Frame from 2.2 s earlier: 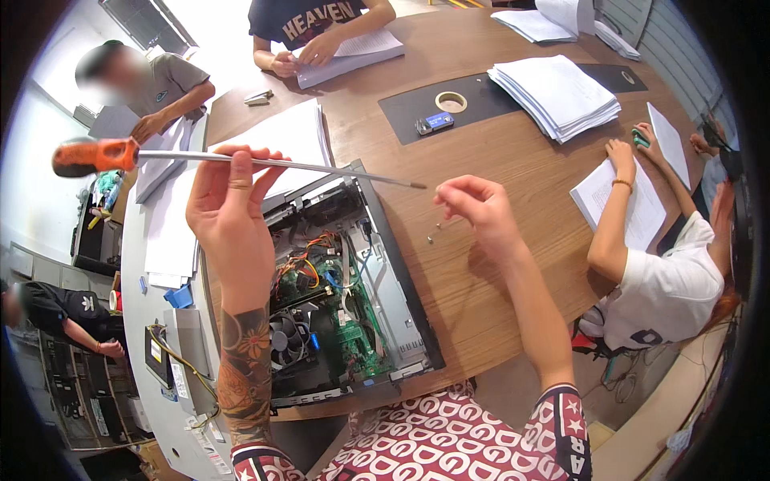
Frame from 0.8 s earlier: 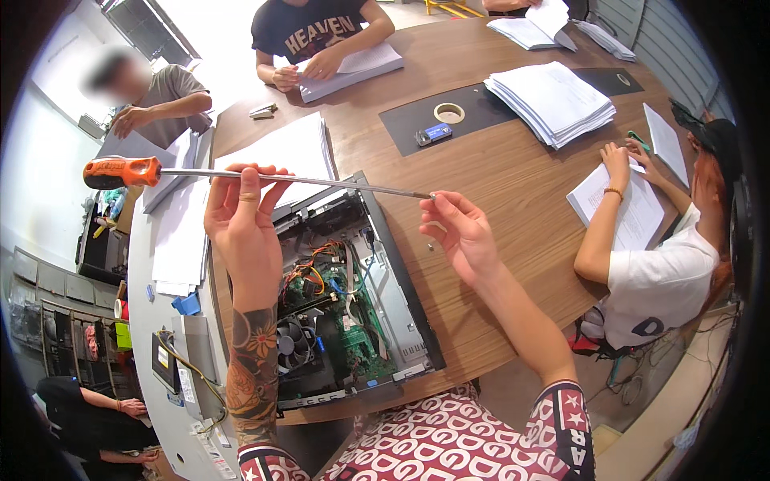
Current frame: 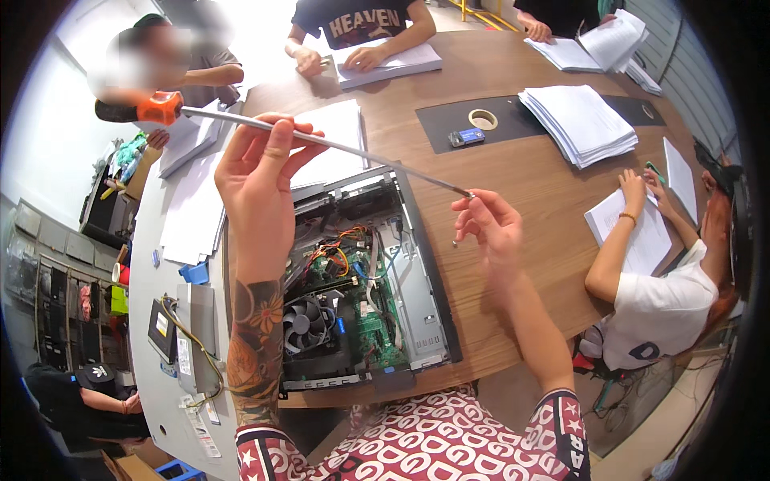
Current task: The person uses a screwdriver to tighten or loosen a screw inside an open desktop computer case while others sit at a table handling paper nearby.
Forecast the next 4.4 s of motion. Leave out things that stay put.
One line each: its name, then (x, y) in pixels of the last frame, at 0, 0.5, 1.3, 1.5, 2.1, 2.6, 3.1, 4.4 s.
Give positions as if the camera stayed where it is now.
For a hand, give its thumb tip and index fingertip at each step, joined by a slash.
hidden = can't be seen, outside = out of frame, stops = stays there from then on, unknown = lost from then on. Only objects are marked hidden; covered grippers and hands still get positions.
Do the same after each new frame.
long screwdriver with orange and black handle: (205, 113) (161, 139) (242, 110) (250, 113) (261, 126) (264, 126) (276, 127) (287, 101)
small metal screw: (470, 195) (365, 191) hidden hidden hidden hidden hidden hidden
left hand: (279, 122)/(291, 118) (246, 146)/(251, 139) (286, 159)/(286, 149) (290, 160)/(293, 153) (300, 170)/(302, 163) (301, 172)/(304, 162) (308, 172)/(311, 166) (320, 172)/(320, 167)
right hand: (474, 202)/(464, 195) (383, 149)/(382, 135) (319, 198)/(313, 190) (323, 203)/(318, 195) (325, 209)/(329, 204) (327, 213)/(326, 208) (329, 213)/(329, 206) (333, 202)/(325, 192)

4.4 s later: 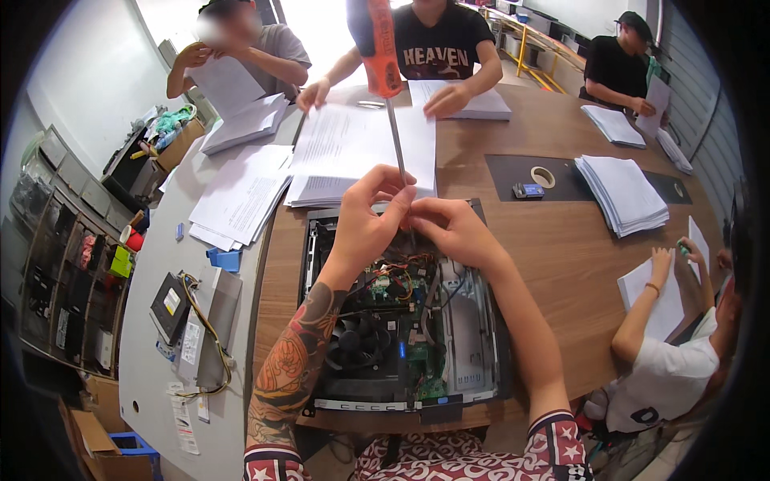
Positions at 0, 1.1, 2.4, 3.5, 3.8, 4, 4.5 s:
long screwdriver with orange and black handle: (391, 109) (390, 128) (385, 142) (439, 133) (414, 143) (409, 144) (389, 144)
left hand: (411, 189)/(410, 184) (412, 203)/(405, 197) (401, 211)/(410, 205) (419, 217)/(421, 195) (423, 217)/(424, 210) (418, 215)/(422, 208) (413, 213)/(411, 203)
right hand: (410, 223)/(401, 211) (407, 230)/(406, 218) (411, 236)/(410, 224) (422, 230)/(424, 219) (413, 237)/(407, 211) (408, 236)/(407, 213) (406, 235)/(410, 225)

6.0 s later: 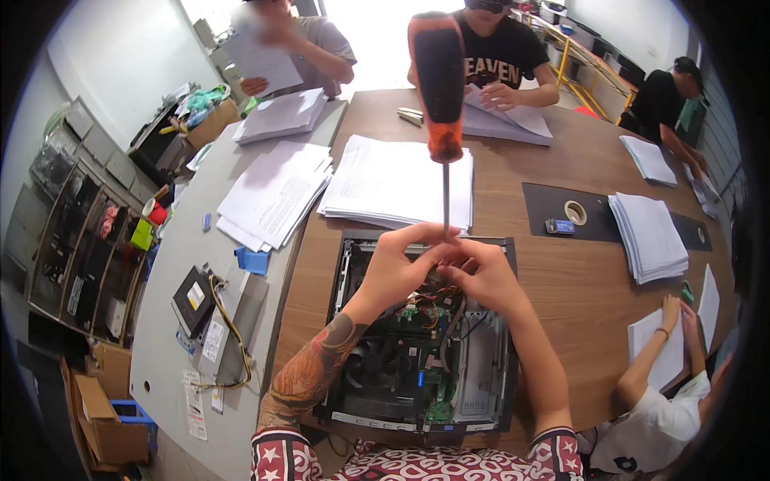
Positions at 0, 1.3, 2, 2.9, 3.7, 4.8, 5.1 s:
long screwdriver with orange and black handle: (446, 173) (457, 177) (468, 162) (456, 170) (460, 178) (444, 178) (477, 193)
left hand: (446, 251)/(453, 233) (449, 251)/(454, 246) (448, 251)/(456, 236) (451, 252)/(459, 240) (450, 257)/(455, 244) (448, 255)/(448, 244) (455, 261)/(453, 257)
right hand: (440, 269)/(443, 256) (441, 269)/(445, 256) (446, 262)/(447, 257) (440, 265)/(451, 261) (447, 270)/(457, 263) (441, 271)/(448, 264) (443, 274)/(448, 265)

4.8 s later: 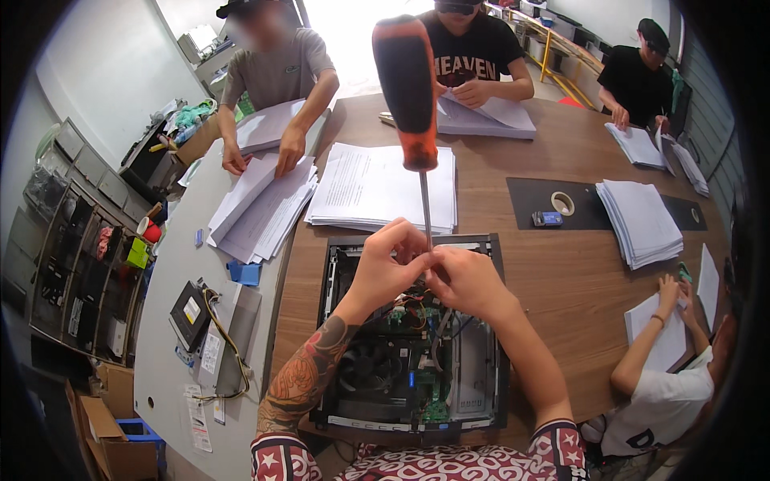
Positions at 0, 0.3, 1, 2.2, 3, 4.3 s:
long screwdriver with orange and black handle: (423, 180) (457, 192) (423, 165) (423, 161) (457, 204) (420, 171)
left hand: (432, 256)/(431, 245) (439, 262)/(437, 258) (436, 251)/(438, 245) (437, 251)/(435, 241) (450, 268)/(434, 258) (429, 251)/(435, 245)

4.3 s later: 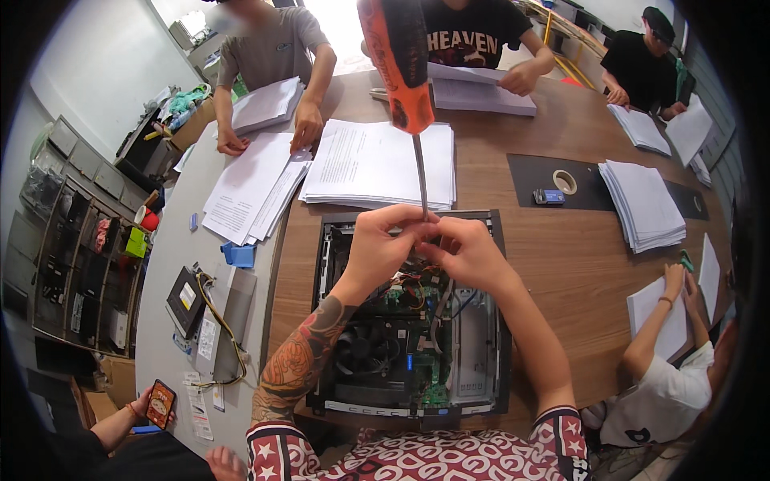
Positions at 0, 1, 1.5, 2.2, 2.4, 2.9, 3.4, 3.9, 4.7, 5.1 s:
long screwdriver with orange and black handle: (417, 144) (413, 139) (414, 143) (409, 143) (413, 139) (363, 154) (440, 155) (465, 144) (435, 141) (450, 163)
left hand: (427, 227)/(433, 222) (423, 226)/(423, 215) (426, 230)/(428, 213) (434, 231)/(432, 207) (426, 229)/(433, 215) (419, 221)/(431, 212) (441, 236)/(446, 224) (445, 235)/(438, 224) (429, 231)/(439, 215) (434, 232)/(441, 225)

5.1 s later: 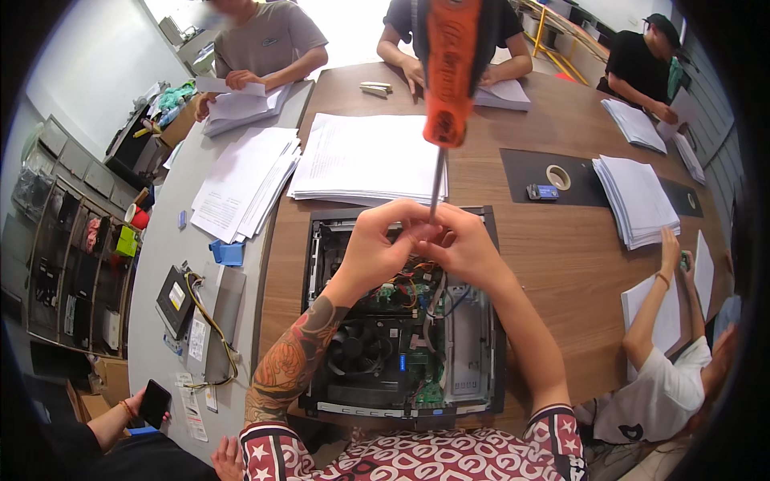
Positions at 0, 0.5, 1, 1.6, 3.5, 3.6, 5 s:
long screwdriver with orange and black handle: (442, 158) (417, 128) (395, 124) (407, 136) (405, 145) (404, 147) (393, 140)
left hand: (425, 228)/(433, 222) (427, 227)/(432, 207) (411, 216)/(428, 207) (422, 223)/(427, 216) (419, 226)/(417, 215) stops

